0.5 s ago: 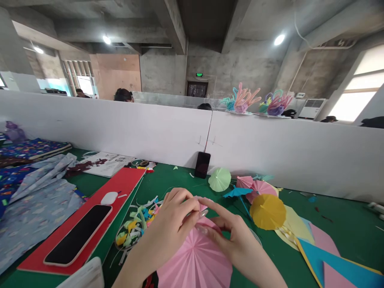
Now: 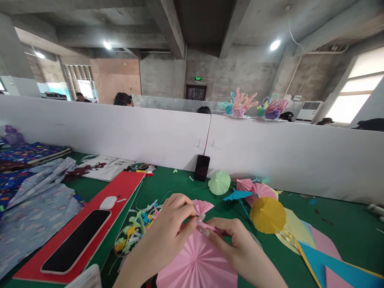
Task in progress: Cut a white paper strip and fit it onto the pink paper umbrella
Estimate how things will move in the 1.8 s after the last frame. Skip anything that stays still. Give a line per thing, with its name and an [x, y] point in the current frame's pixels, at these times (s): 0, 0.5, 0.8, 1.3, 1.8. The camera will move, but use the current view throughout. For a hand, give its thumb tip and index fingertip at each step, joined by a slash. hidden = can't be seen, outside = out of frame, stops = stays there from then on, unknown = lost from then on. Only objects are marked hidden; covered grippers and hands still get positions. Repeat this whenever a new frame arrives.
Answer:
left hand: [193, 215]/[194, 227] [192, 212]/[192, 213] [199, 230]/[195, 236] [196, 228]/[191, 237] [189, 225]/[188, 227]
right hand: [204, 227]/[211, 249] [206, 230]/[212, 249] [206, 235]/[209, 253] [206, 233]/[208, 251] [206, 223]/[199, 223]

